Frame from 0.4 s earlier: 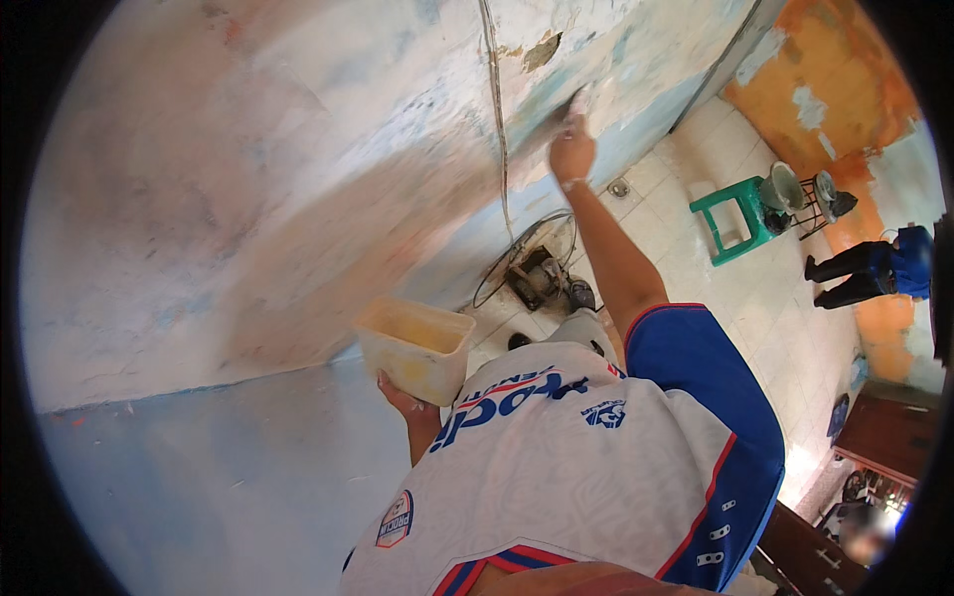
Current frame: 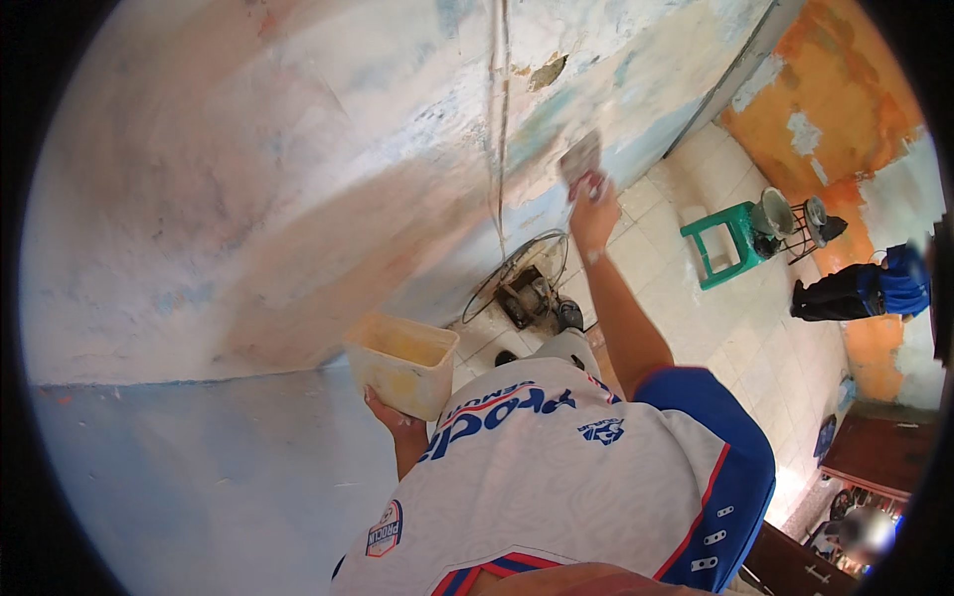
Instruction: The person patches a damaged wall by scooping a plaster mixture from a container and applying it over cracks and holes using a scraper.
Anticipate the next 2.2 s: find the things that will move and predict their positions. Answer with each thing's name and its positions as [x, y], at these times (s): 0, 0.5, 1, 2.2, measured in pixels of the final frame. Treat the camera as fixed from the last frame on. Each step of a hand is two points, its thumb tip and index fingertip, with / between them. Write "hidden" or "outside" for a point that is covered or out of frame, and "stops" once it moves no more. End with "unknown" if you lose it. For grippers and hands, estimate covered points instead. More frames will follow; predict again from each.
translucent plastic plaster container: [402, 364] [403, 358] [401, 358] [448, 353]
metal scraper: [583, 161] [533, 185] [487, 198] [490, 186]
left hand: [370, 381]/[381, 353] [366, 376]/[378, 347] [365, 376]/[376, 348] [414, 379]/[418, 348]
right hand: [583, 182]/[585, 177] [544, 203]/[547, 188] [501, 220]/[503, 210] [511, 217]/[509, 202]

